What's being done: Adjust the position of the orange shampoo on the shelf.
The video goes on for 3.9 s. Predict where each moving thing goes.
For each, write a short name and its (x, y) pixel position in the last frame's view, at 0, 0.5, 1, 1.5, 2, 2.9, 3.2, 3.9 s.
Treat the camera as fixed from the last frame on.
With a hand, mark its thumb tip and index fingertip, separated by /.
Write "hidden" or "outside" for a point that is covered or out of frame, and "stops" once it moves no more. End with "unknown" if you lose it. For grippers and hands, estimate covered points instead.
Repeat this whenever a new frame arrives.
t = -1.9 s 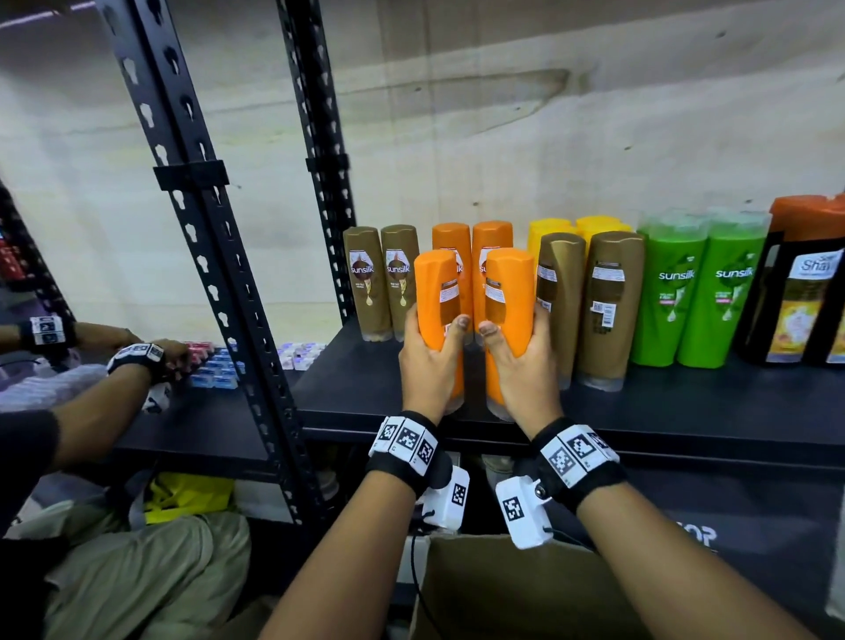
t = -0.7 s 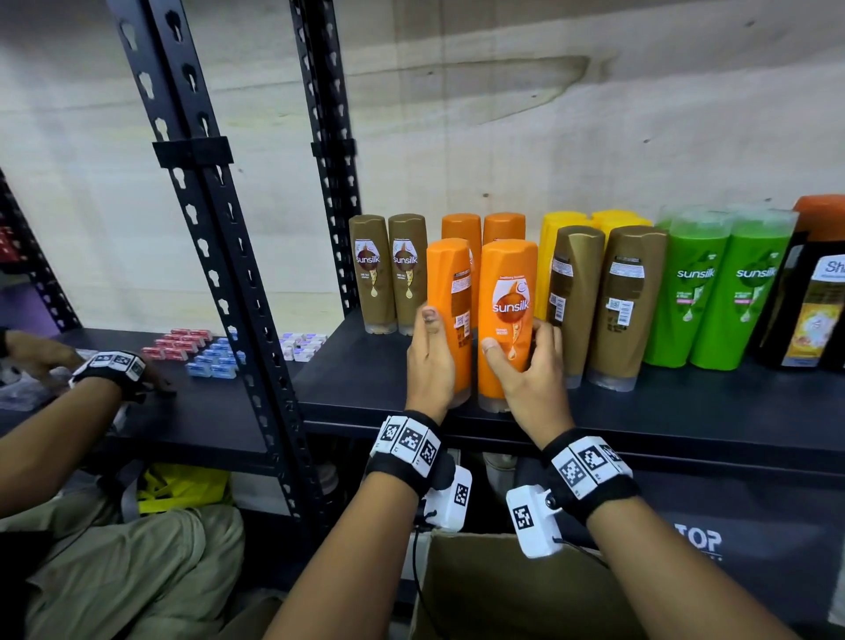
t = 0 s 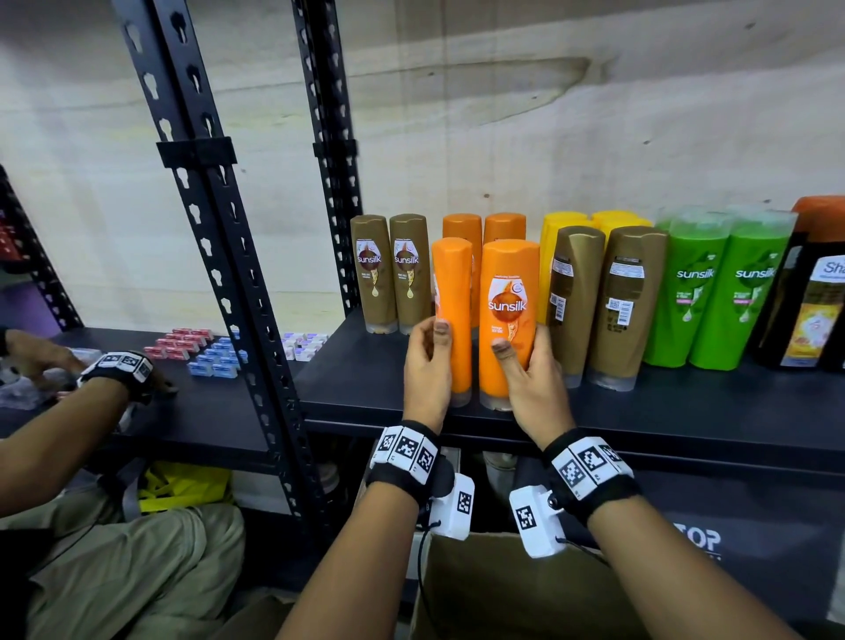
orange Sunsilk bottle: (453, 321) (451, 321) (452, 322) (452, 322) (453, 315) (459, 289) stops
orange Sunsilk bottle: (507, 323) (507, 323) (507, 324) (507, 324) (505, 317) (502, 291) stops
left hand: (445, 317)/(445, 317) (475, 329)/(445, 315) (472, 327)/(439, 304) (470, 331)/(427, 292) (469, 322)/(430, 288) (471, 298)/(438, 271) (470, 297)/(439, 271) (464, 317)/(446, 311)
right hand: (496, 337)/(515, 315) (494, 339)/(513, 317) (495, 338)/(527, 304) (490, 336)/(533, 298) (489, 329)/(537, 280) (490, 305)/(530, 265) (488, 305)/(531, 263) (491, 317)/(525, 289)

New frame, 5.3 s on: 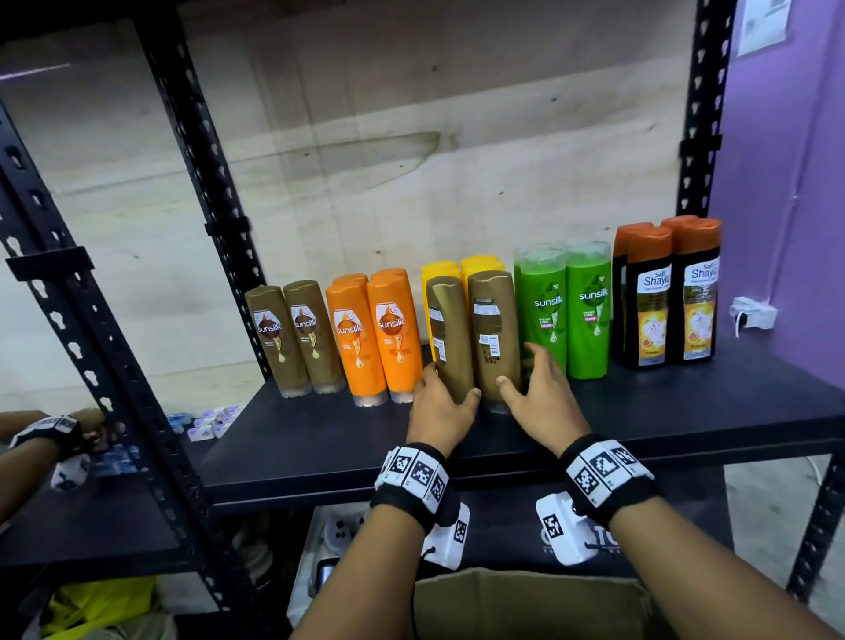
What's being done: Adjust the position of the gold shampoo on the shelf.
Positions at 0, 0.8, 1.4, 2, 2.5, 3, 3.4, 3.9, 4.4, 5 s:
gold Sunsilk bottle: (452, 343) (442, 360) (440, 366) (435, 365) (315, 386) (229, 409) (218, 407) (225, 403) (215, 405) (214, 405)
gold Sunsilk bottle: (496, 340) (505, 353) (506, 357) (502, 359) (422, 362) (342, 383) (295, 392) (282, 389) stops
left hand: (477, 388)/(439, 362) (469, 402)/(435, 389) (473, 393)/(425, 368) (459, 373)/(415, 338) (339, 379)/(306, 360) (256, 401)/(221, 385) (245, 400)/(212, 381) (249, 395)/(215, 378) (244, 402)/(205, 403) (237, 405)/(209, 401)
right hand: (501, 379)/(527, 344) (499, 400)/(527, 372) (490, 376)/(514, 356) (484, 353)/(494, 347) (402, 356)/(418, 342) (323, 381)/(343, 360) (277, 396)/(298, 368) (301, 379)/(299, 365) (275, 418)/(301, 380) (269, 432)/(302, 391)

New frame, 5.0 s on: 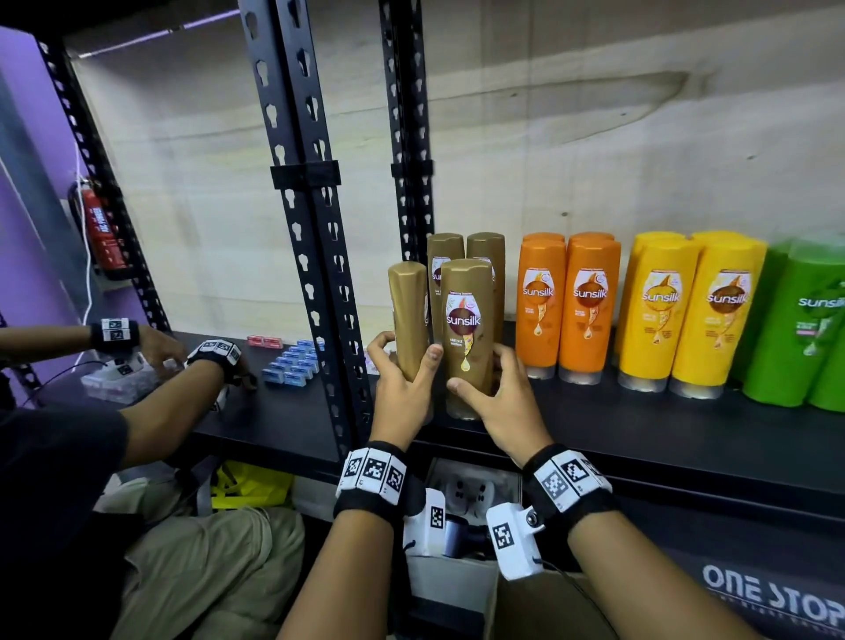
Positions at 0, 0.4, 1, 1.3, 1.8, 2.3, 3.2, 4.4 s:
gold Sunsilk bottle: (412, 340) (420, 340) (416, 338) (417, 337) (417, 337) (420, 333) (439, 305) (441, 302)
gold Sunsilk bottle: (467, 338) (468, 339) (468, 340) (468, 339) (467, 338) (468, 336) (479, 307) (482, 303)
left hand: (435, 346)/(401, 336) (422, 343)/(421, 334) (396, 340)/(407, 336) (400, 340)/(410, 334) (434, 353)/(393, 304) (438, 348)/(408, 307) (453, 319)/(420, 293) (456, 317)/(425, 293)
right hand: (451, 380)/(483, 346) (460, 380)/(478, 350) (461, 381)/(477, 351) (462, 381)/(480, 347) (459, 342)/(498, 290) (466, 342)/(497, 289) (469, 327)/(506, 268) (464, 318)/(515, 279)

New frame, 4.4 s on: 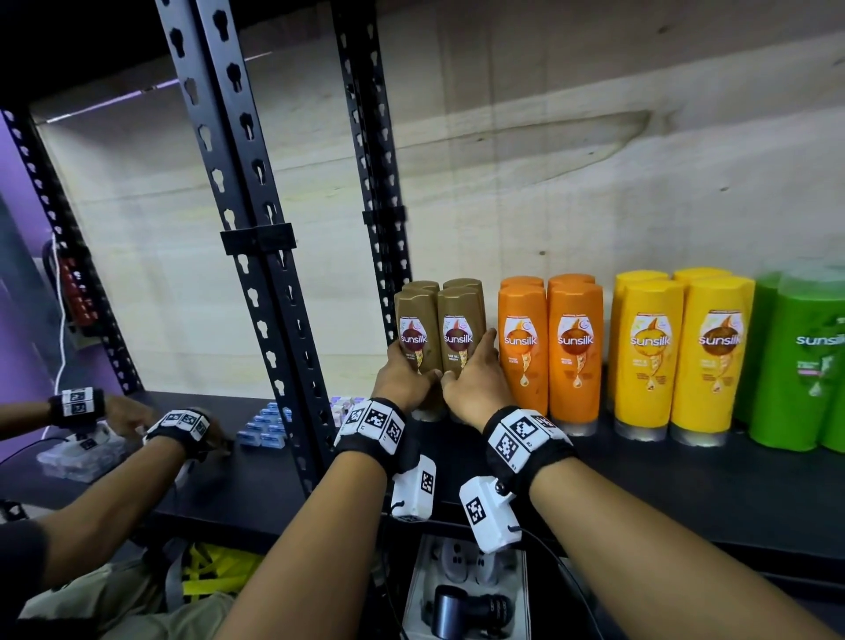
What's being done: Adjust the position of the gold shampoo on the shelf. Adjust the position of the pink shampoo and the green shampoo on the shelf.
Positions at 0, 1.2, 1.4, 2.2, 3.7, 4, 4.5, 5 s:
left hand: (436, 370)/(403, 344) (545, 416)/(547, 429) (547, 310)/(547, 331) (499, 82)/(484, 113) outside outside outside unknown
right hand: (444, 371)/(496, 326) (677, 450)/(658, 459) (643, 348)/(627, 354) (562, 85)/(555, 111) outside outside outside unknown

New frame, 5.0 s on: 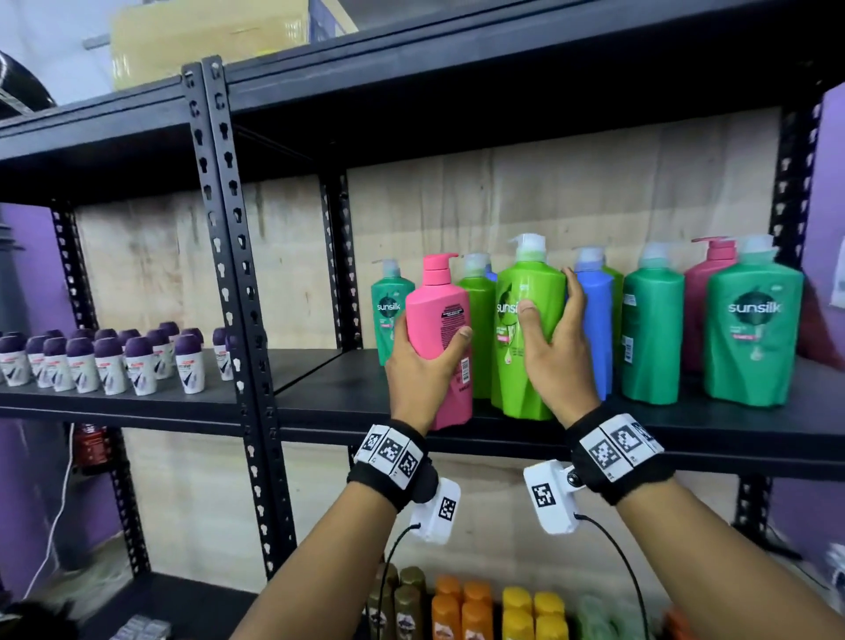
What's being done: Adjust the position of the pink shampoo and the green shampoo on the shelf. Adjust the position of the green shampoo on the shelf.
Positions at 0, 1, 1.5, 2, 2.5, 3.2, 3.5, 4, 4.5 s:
pink pump shampoo bottle: (440, 347) (476, 337) (469, 335) stops
lime green pump shampoo bottle: (529, 335) (561, 344) (563, 344) (589, 348) (579, 346) (534, 339) stops
left hand: (465, 329)/(428, 316) (504, 321)/(470, 315) (493, 342)/(457, 332) (496, 330)/(478, 320) (491, 347)/(450, 318) (491, 354)/(444, 323) (482, 360)/(451, 330) (582, 345)/(574, 352) (700, 333)/(656, 298)
right hand: (527, 303)/(565, 271) (546, 321)/(600, 279) (546, 323)/(599, 282) (578, 320)/(632, 281) (581, 319)/(622, 284) (528, 315)/(573, 287) (532, 323)/(574, 290) (629, 340)/(629, 344) (787, 347)/(808, 317)

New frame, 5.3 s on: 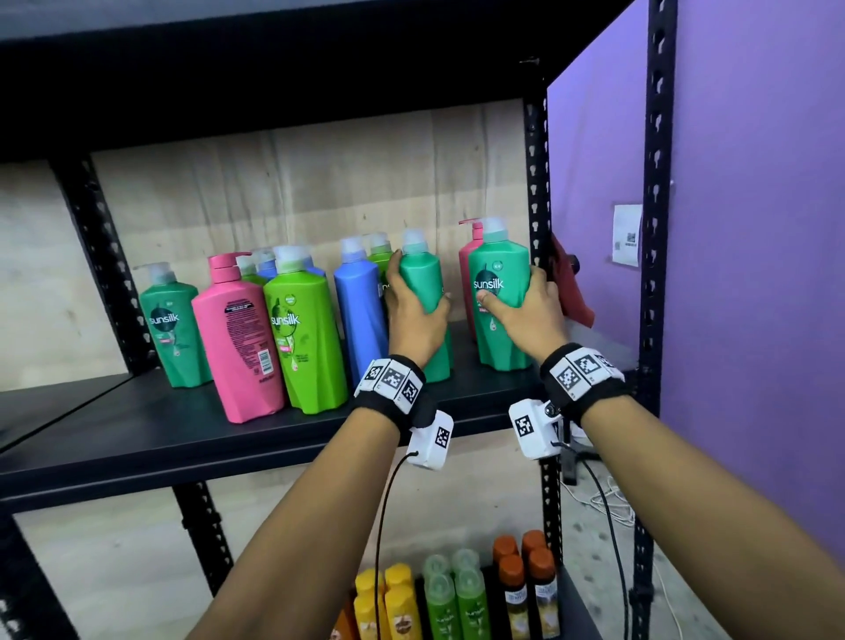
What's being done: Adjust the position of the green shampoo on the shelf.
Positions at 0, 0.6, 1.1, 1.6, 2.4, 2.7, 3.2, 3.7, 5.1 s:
teal green pump shampoo bottle: (424, 313) (397, 329) (224, 338) (75, 371) (17, 387) (33, 378) (43, 372) (56, 373) (64, 373)
teal green pump shampoo bottle: (502, 302) (489, 318) (344, 321) (221, 338) (155, 368) (165, 359) (157, 360) stops
left hand: (448, 299)/(400, 256) (423, 306)/(365, 259) (272, 310)/(201, 251) (133, 340)/(40, 279) (73, 359)/outside (82, 356)/(12, 329) (53, 366)/(50, 358) (27, 371)/(51, 367) (41, 368)/(52, 364)
right hand: (481, 296)/(522, 271) (464, 304)/(516, 263) (310, 303)/(370, 254) (175, 319)/(239, 271) (110, 353)/(175, 307) (127, 349)/(177, 310) (129, 348)/(174, 321) (135, 350)/(173, 323) (107, 266)/(111, 274)

